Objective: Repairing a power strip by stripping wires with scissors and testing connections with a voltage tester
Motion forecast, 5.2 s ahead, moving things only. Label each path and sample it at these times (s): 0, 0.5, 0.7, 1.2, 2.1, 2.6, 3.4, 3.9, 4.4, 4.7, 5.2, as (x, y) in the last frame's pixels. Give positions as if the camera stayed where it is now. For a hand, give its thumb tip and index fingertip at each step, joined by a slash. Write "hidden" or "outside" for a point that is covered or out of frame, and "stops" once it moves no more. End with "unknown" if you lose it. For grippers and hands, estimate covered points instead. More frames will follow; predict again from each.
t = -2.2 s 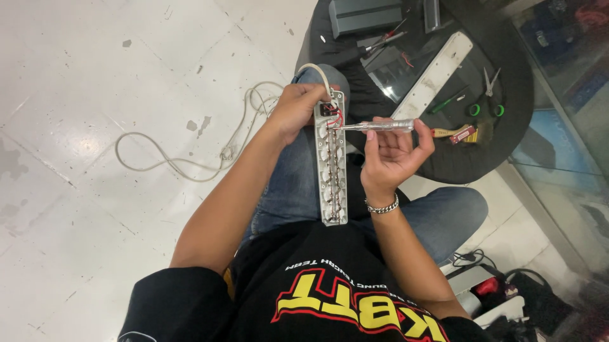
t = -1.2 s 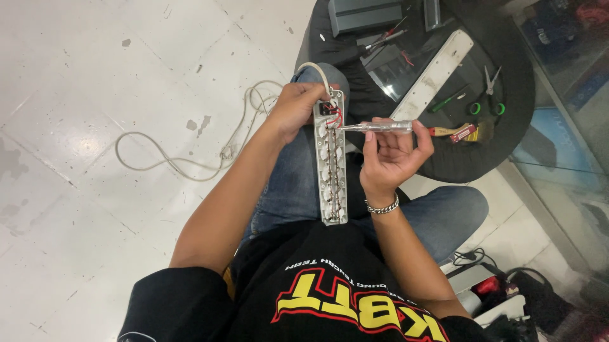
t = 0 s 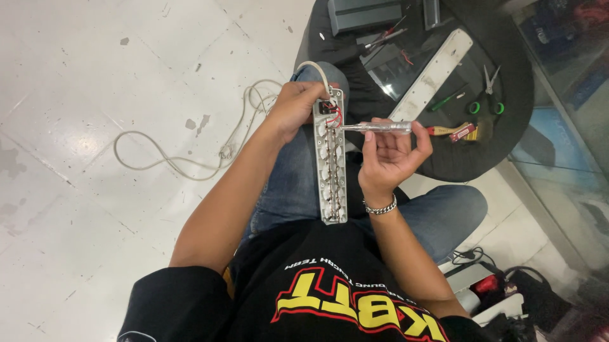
clear voltage tester screwdriver: (377, 127) (373, 129) (374, 130) (374, 134) (366, 143) (364, 140) (373, 140) (367, 137) (363, 145) stops
right hand: (370, 132)/(417, 125) (364, 135)/(410, 127) (365, 135)/(411, 127) (367, 139)/(411, 131) (357, 145)/(401, 137) (358, 144)/(394, 139) (369, 144)/(412, 138) (361, 142)/(402, 135) (357, 148)/(393, 143) (357, 149)/(389, 144) (359, 147)/(394, 141)

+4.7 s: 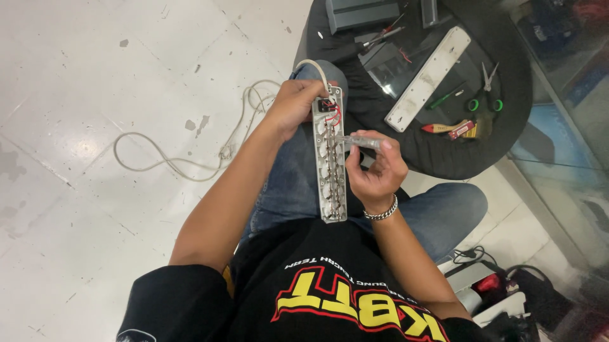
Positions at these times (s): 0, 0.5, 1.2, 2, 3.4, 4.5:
clear voltage tester screwdriver: (360, 142) (362, 138) (365, 143) (366, 136) (367, 132) (364, 122)
right hand: (356, 145)/(388, 140) (358, 143)/(392, 137) (357, 146)/(398, 138) (357, 139)/(403, 130) (357, 138)/(404, 128) (356, 127)/(399, 117)

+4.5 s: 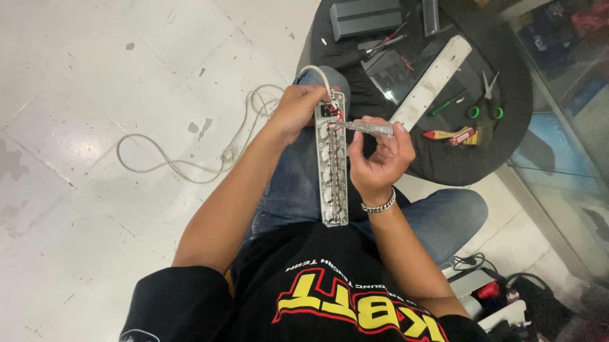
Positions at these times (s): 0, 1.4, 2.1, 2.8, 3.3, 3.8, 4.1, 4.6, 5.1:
clear voltage tester screwdriver: (366, 127) (366, 124) (364, 127) (374, 120) (371, 119) (378, 121) (374, 121) (373, 120) (369, 120)
right hand: (359, 132)/(401, 123) (360, 128)/(402, 118) (358, 130)/(396, 121) (366, 125)/(414, 118) (365, 125)/(409, 117) (368, 125)/(420, 118) (366, 125)/(415, 118) (364, 126)/(412, 116) (361, 125)/(404, 116)

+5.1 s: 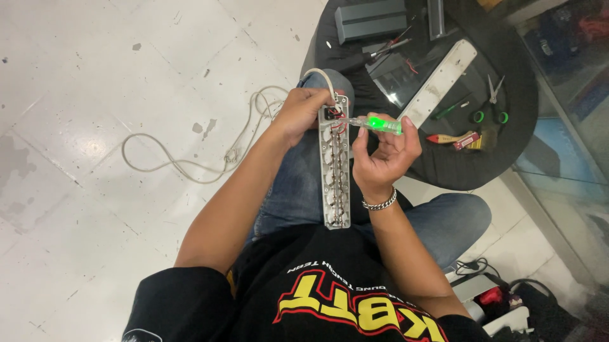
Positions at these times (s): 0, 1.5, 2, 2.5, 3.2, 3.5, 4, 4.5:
clear voltage tester screwdriver: (373, 123) (374, 118) (372, 117) (372, 118) (389, 120) (390, 125) (388, 173) (385, 176)
right hand: (365, 129)/(408, 120) (366, 123)/(412, 113) (363, 122)/(407, 111) (363, 123)/(406, 111) (384, 125)/(434, 117) (384, 130)/(437, 122) (384, 178)/(426, 166) (379, 179)/(420, 170)

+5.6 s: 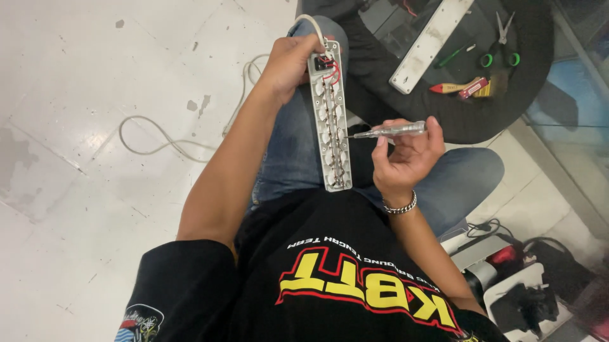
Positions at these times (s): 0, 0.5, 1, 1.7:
clear voltage tester screwdriver: (389, 131) (383, 139) stops
right hand: (384, 137)/(430, 121) (378, 144)/(420, 132) (375, 145)/(414, 133) (372, 145)/(411, 134)

